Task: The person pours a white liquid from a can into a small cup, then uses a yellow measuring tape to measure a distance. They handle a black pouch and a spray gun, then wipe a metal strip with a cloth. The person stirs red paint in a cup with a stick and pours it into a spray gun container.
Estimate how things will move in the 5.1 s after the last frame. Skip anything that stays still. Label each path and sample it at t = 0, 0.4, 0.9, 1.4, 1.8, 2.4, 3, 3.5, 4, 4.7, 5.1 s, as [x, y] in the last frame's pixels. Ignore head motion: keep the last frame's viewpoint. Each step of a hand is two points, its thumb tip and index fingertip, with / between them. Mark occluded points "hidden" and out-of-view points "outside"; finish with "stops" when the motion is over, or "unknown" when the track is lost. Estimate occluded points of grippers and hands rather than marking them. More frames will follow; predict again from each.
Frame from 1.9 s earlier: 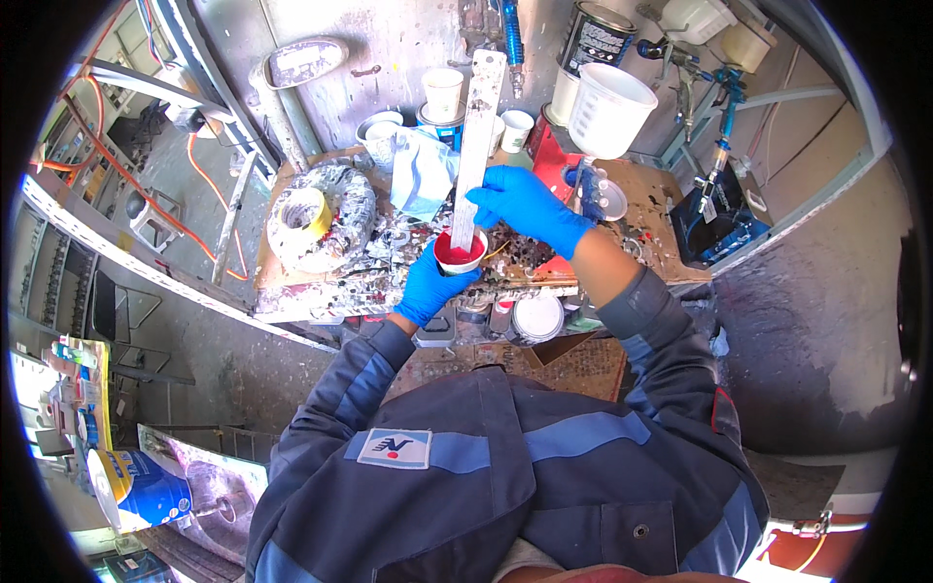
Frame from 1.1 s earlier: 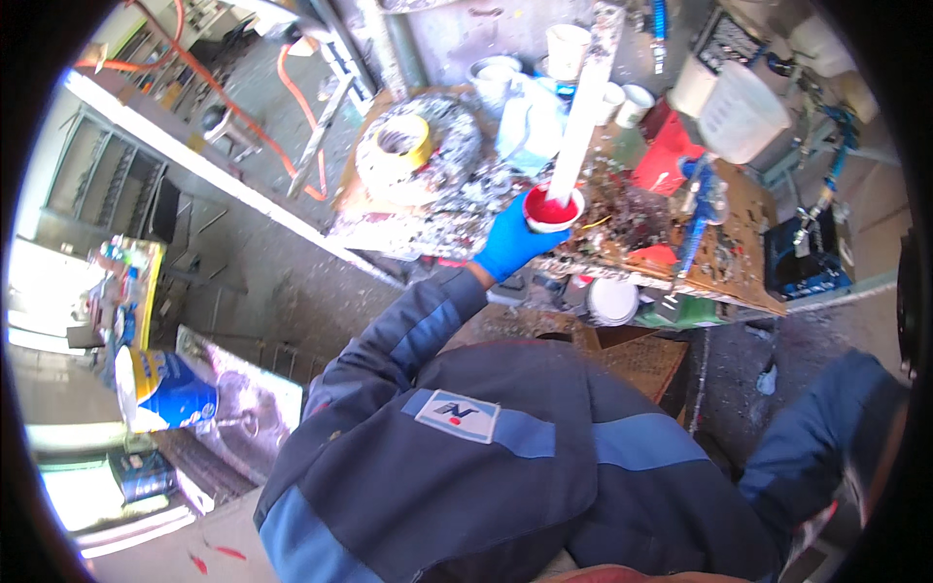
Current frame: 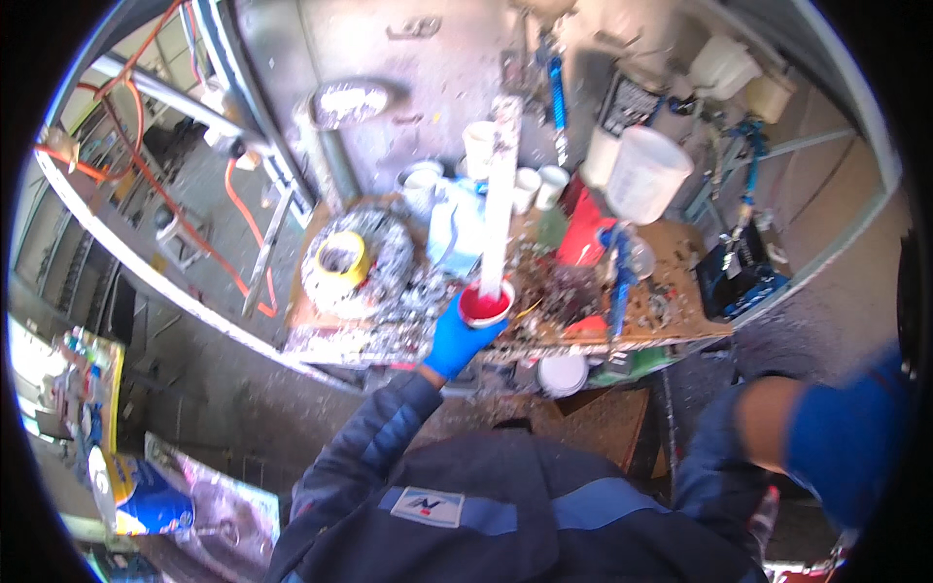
small paper cup of red paint: [485, 305] [481, 320] [480, 323] [484, 317] [480, 312] [485, 313] stops
long paint-stained stirring stick: [500, 197] [506, 212] [489, 236] [505, 219] [504, 216] [504, 212] stops
right hand: [825, 424]/[821, 421] [498, 290]/[497, 262] [487, 301]/[493, 297] [497, 288]/[497, 285] [501, 283]/[499, 280] [499, 275]/[494, 268] [507, 277]/[501, 267] stops

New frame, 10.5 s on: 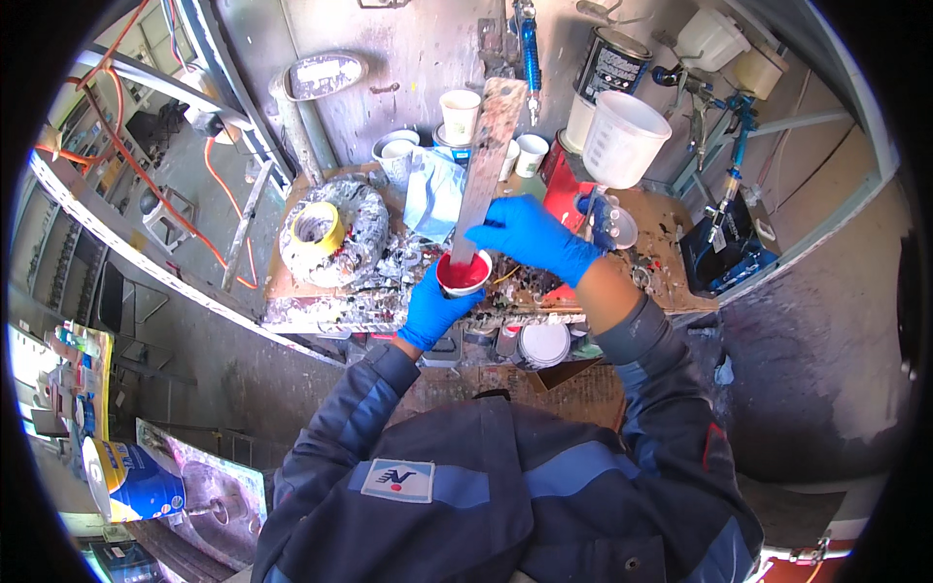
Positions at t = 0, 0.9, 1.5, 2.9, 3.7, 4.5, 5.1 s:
long paint-stained stirring stick: [485, 171] [489, 174] [497, 168] [497, 167] [498, 167] [510, 165] [600, 186]
right hand: [477, 236]/[476, 227] [483, 245]/[479, 237] [482, 237]/[479, 227] [484, 236]/[481, 225] [481, 236]/[481, 224] [487, 231]/[488, 221] [569, 198]/[561, 186]

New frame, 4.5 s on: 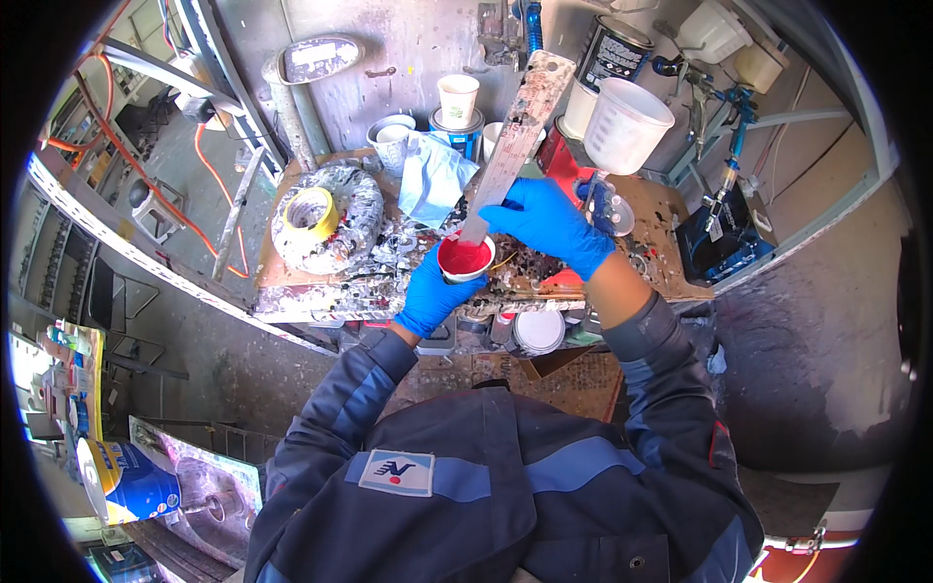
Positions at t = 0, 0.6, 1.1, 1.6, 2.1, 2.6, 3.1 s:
small paper cup of red paint: [465, 258] [455, 251] [459, 250] [457, 254] [444, 269] [416, 267] [399, 270]
long paint-stained stirring stick: [510, 149] [603, 172] [628, 162] [599, 169] [472, 154] [432, 154] [400, 154]
left hand: [487, 280]/[459, 238] [476, 273]/[449, 235] [479, 272]/[455, 235] [477, 275]/[451, 237] [474, 287]/[452, 249] [447, 287]/[417, 245] [432, 285]/[400, 247]
right hand: [487, 215]/[487, 205] [572, 182]/[563, 171] [613, 166]/[604, 146] [552, 190]/[544, 176] [463, 218]/[466, 203] unknown

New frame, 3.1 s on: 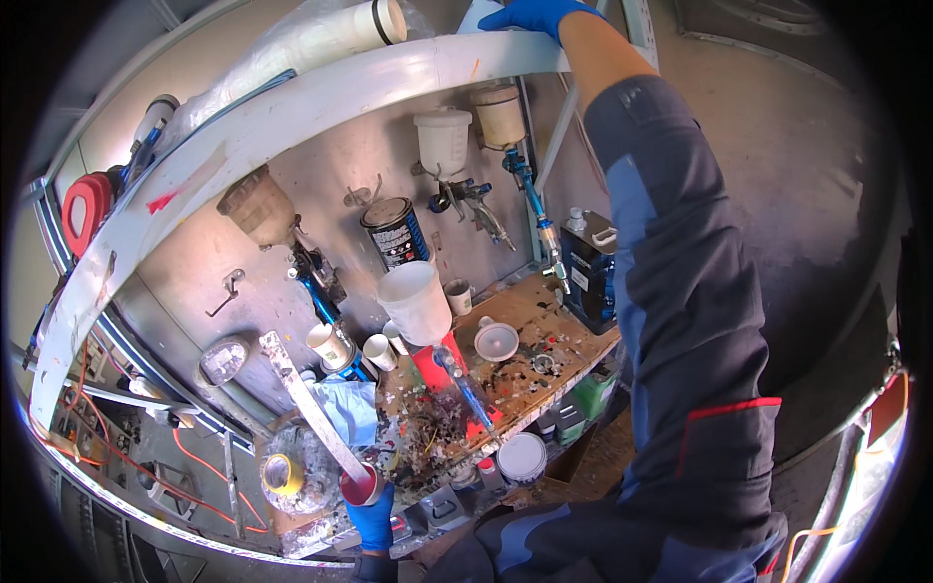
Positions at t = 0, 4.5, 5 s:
small paper cup of red paint: [360, 487] [369, 414] [368, 413]
long paint-stained stirring stick: [312, 408] [336, 365] [337, 367]
left hand: [389, 486]/[352, 470] [395, 414]/[363, 408] [395, 417]/[359, 411]

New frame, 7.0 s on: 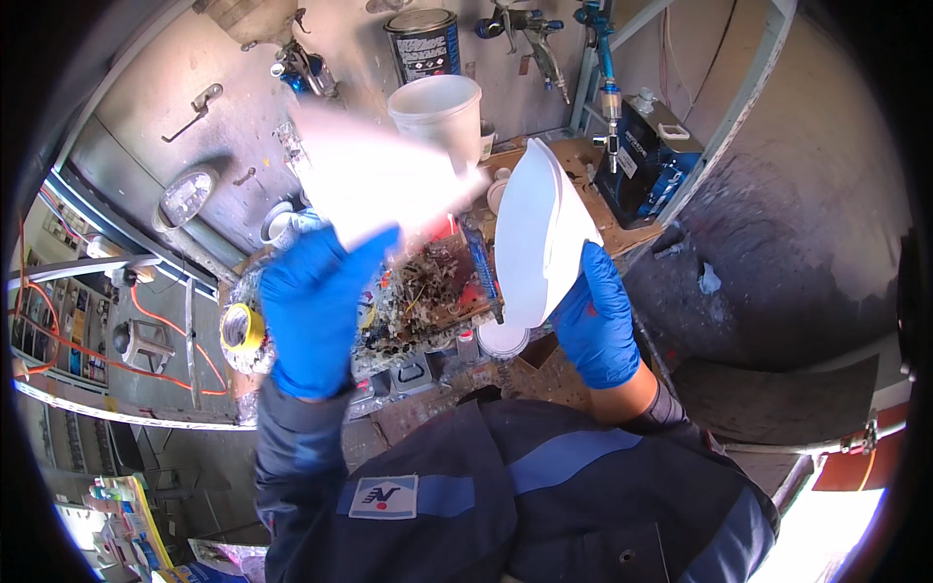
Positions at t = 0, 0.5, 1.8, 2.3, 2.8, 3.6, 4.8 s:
single white paper cone strainer: [382, 178] [432, 73] stops
bunch of white paper cone strainers: [541, 233] [583, 225] hidden hidden hidden hidden hidden
left hand: [384, 238]/[377, 214] [466, 157]/[455, 118] unknown
right hand: [588, 249]/[562, 220] [638, 250]/[610, 210] unknown

